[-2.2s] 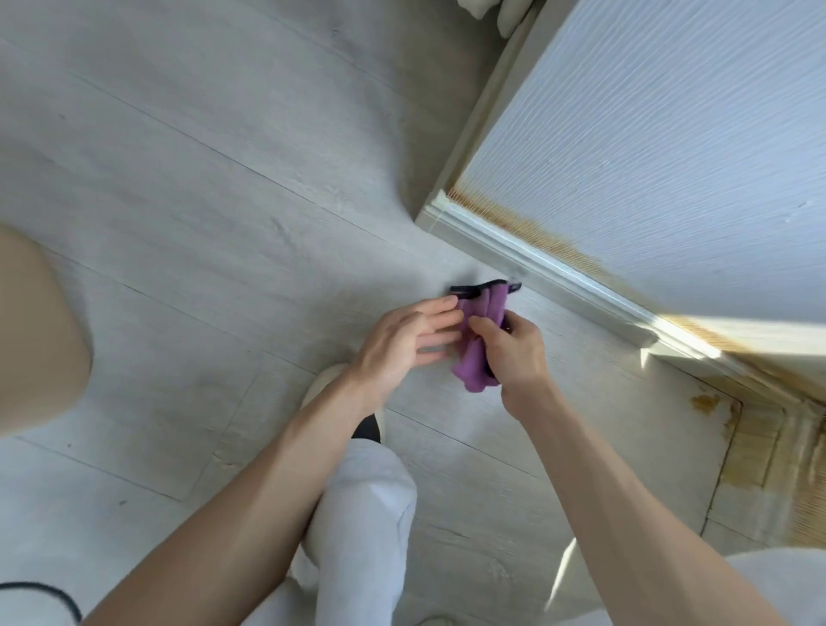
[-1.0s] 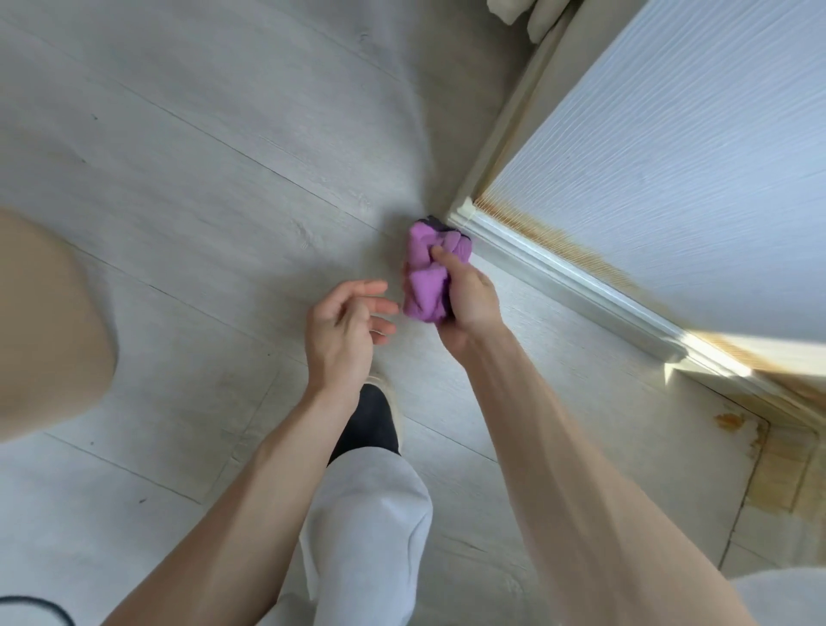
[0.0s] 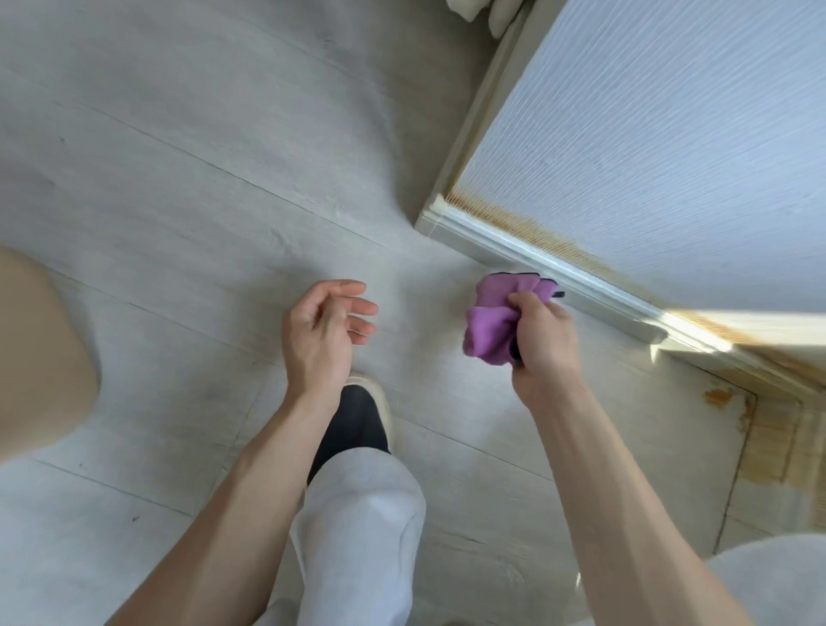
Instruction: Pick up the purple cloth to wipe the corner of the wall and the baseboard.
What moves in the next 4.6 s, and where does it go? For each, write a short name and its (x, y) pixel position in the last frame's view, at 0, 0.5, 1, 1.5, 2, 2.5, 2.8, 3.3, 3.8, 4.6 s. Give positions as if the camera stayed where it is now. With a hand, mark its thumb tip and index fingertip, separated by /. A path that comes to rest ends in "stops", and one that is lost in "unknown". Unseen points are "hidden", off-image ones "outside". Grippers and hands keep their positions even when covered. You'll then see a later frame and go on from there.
purple cloth with black trim: (503, 314) (530, 308) (517, 303) (473, 281) (511, 286) (441, 295) (375, 235) (348, 244) (428, 104) (408, 262)
left hand: (332, 311)/(362, 292) (343, 319)/(375, 300) (337, 318)/(369, 298) (341, 317)/(373, 298) (328, 319)/(358, 299) (301, 321)/(329, 299) (297, 301)/(318, 274) (344, 213)/(334, 252) (414, 115)/(423, 114) (395, 258)/(397, 261)
right hand: (509, 308)/(502, 309) (540, 288)/(524, 299) (528, 291)/(522, 295) (488, 259)/(481, 266) (519, 296)/(518, 283) (447, 308)/(444, 302) (369, 231)/(364, 226) (402, 245)/(384, 250) (425, 258)/(417, 272) (428, 270)/(417, 277)

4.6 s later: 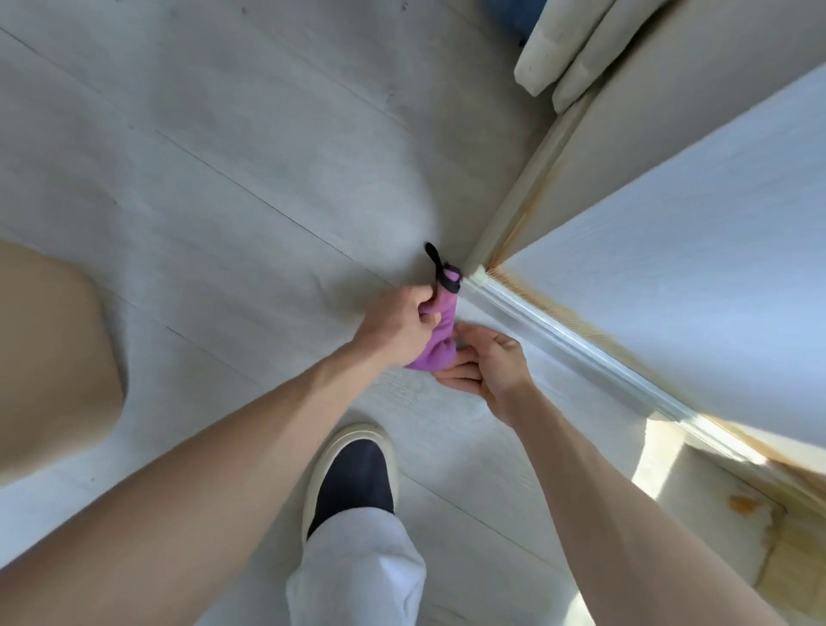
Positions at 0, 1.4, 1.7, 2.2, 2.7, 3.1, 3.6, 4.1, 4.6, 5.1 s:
purple cloth with black trim: (439, 323) (706, 557) (684, 561) outside outside (764, 533) (756, 520) (769, 558) (693, 509) (659, 472)
left hand: (426, 317)/(429, 321) (711, 578)/(700, 542) (658, 515)/(675, 533) (651, 568)/(687, 585) (610, 535)/(654, 559) (590, 520)/(634, 542) (591, 511)/(636, 530) (577, 518)/(622, 539) (581, 532)/(625, 551) (579, 530)/(624, 553)
right hand: (458, 333)/(445, 337) (723, 557)/(684, 573) (707, 572)/(695, 608) (730, 622)/outside (690, 624)/(742, 612) (741, 534)/(788, 518) (746, 536)/(773, 514) (734, 506)/(768, 509) (661, 475)/(678, 473) (637, 460)/(659, 449)

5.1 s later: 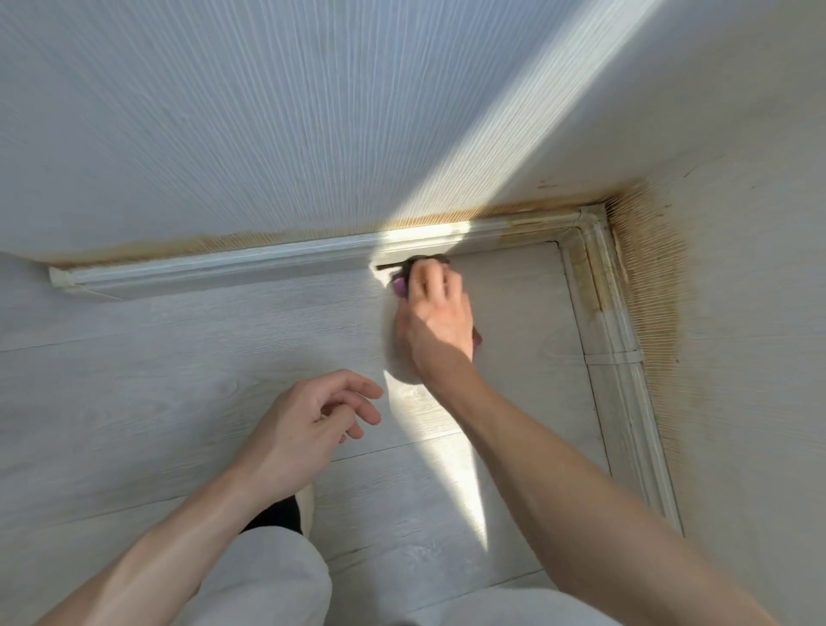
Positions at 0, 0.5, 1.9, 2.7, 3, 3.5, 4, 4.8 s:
purple cloth with black trim: (432, 297) (459, 296) (453, 281) (482, 291) (443, 258) (497, 290) (541, 231) (528, 236)
left hand: (337, 413)/(379, 399) (262, 395)/(299, 410) (256, 340)/(282, 336) (260, 345)/(289, 339) (256, 348)/(285, 342) (279, 349)/(310, 344) (257, 354)/(290, 348) (250, 363)/(281, 355)
right hand: (407, 303)/(421, 279) (438, 290)/(437, 272) (473, 294)/(451, 263) (495, 289)/(477, 261) (461, 263)/(456, 236) (498, 292)/(506, 281) (537, 221)/(562, 209) (541, 218)/(547, 206)

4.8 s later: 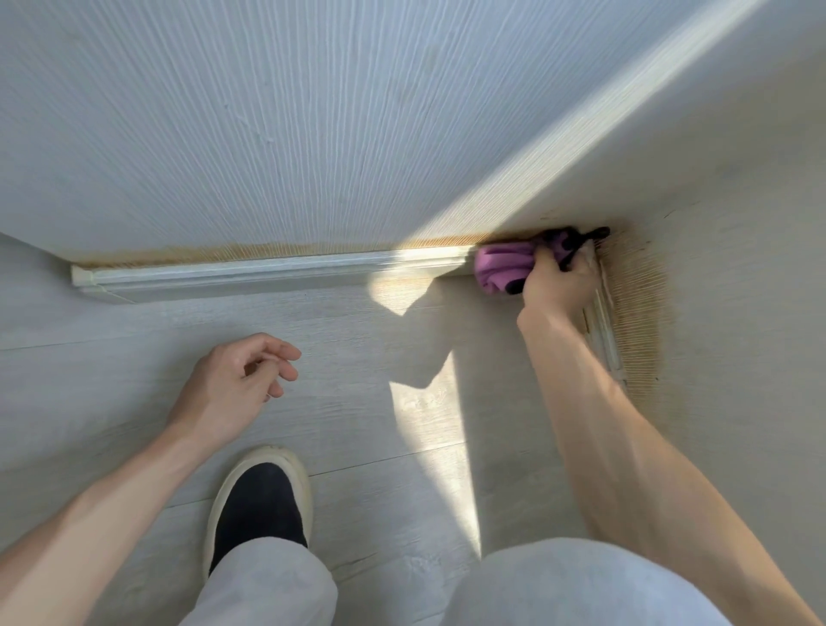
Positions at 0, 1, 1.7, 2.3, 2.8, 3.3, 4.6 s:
purple cloth with black trim: (527, 261) (477, 280) (466, 287) (484, 281) (495, 286) (354, 305) (487, 330)
left hand: (264, 369)/(296, 361) (278, 365)/(313, 358) (292, 366)/(329, 355) (344, 409)/(347, 338) (331, 415)/(343, 342) (327, 420)/(345, 343) (505, 308)/(502, 310)
right hand: (538, 245)/(544, 235) (513, 261)/(503, 254) (502, 259)/(495, 264) (510, 270)/(509, 266) (526, 276)/(529, 274) (372, 311)/(367, 294) (534, 295)/(495, 291)

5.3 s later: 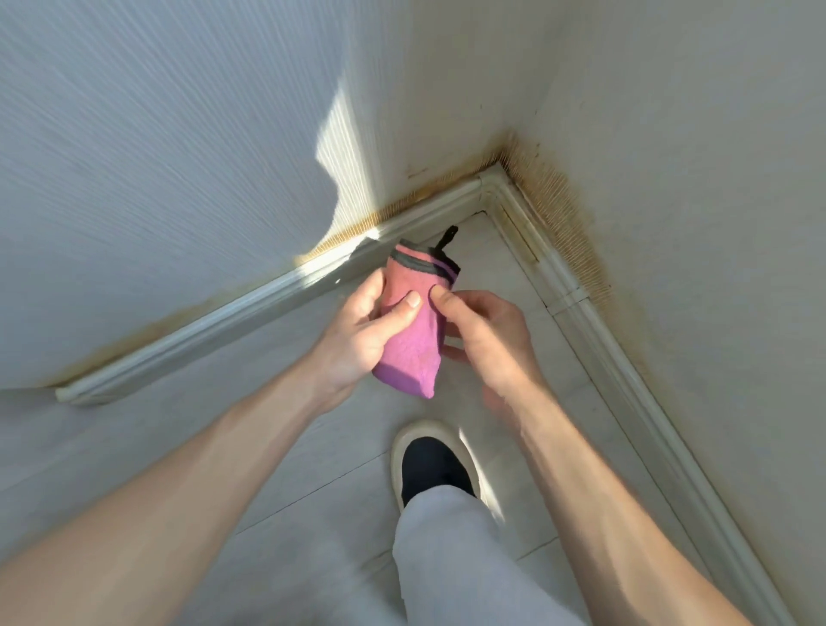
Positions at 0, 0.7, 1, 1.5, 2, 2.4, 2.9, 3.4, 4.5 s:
purple cloth with black trim: (416, 320) (434, 348) (436, 347) (444, 337) (451, 350) (478, 327) (480, 341) (556, 300) (543, 230)
left hand: (420, 299)/(422, 274) (438, 329)/(438, 314) (440, 331)/(432, 312) (448, 299)/(443, 299) (442, 305)/(439, 309) (417, 282)/(461, 322) (471, 345)/(472, 317) (537, 301)/(541, 289) (538, 230)/(543, 220)
right hand: (433, 287)/(436, 301) (452, 317)/(469, 303) (459, 303)/(472, 308) (471, 291)/(469, 310) (457, 309)/(440, 315) (481, 338)/(471, 324) (513, 326)/(492, 333) (547, 297)/(571, 294) (533, 257)/(540, 220)

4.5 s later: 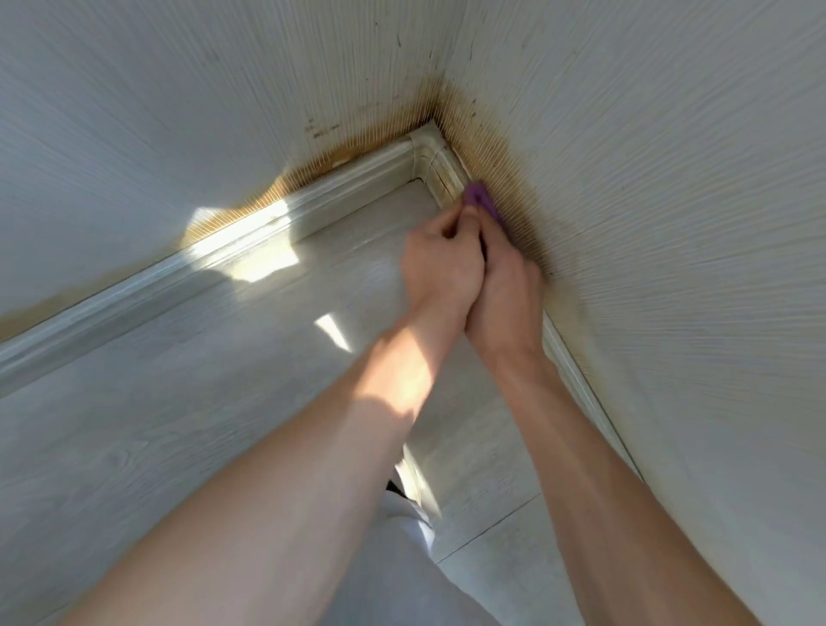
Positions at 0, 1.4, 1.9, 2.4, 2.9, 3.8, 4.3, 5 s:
purple cloth with black trim: (480, 207) (459, 277) (501, 274) (459, 205) (469, 231) (431, 195) (476, 283) (411, 266)
left hand: (475, 207)/(481, 195) (424, 284)/(447, 276) (512, 272)/(499, 257) (460, 198)/(439, 186) (474, 225)/(466, 202) (424, 199)/(431, 192) (463, 270)/(463, 263) (388, 267)/(408, 255)
right hand: (468, 239)/(477, 194) (463, 307)/(462, 253) (509, 344)/(527, 291) (493, 386)/(489, 348) (497, 403)/(485, 371) (474, 394)/(470, 368) (471, 399)/(467, 374) (487, 440)/(484, 418)

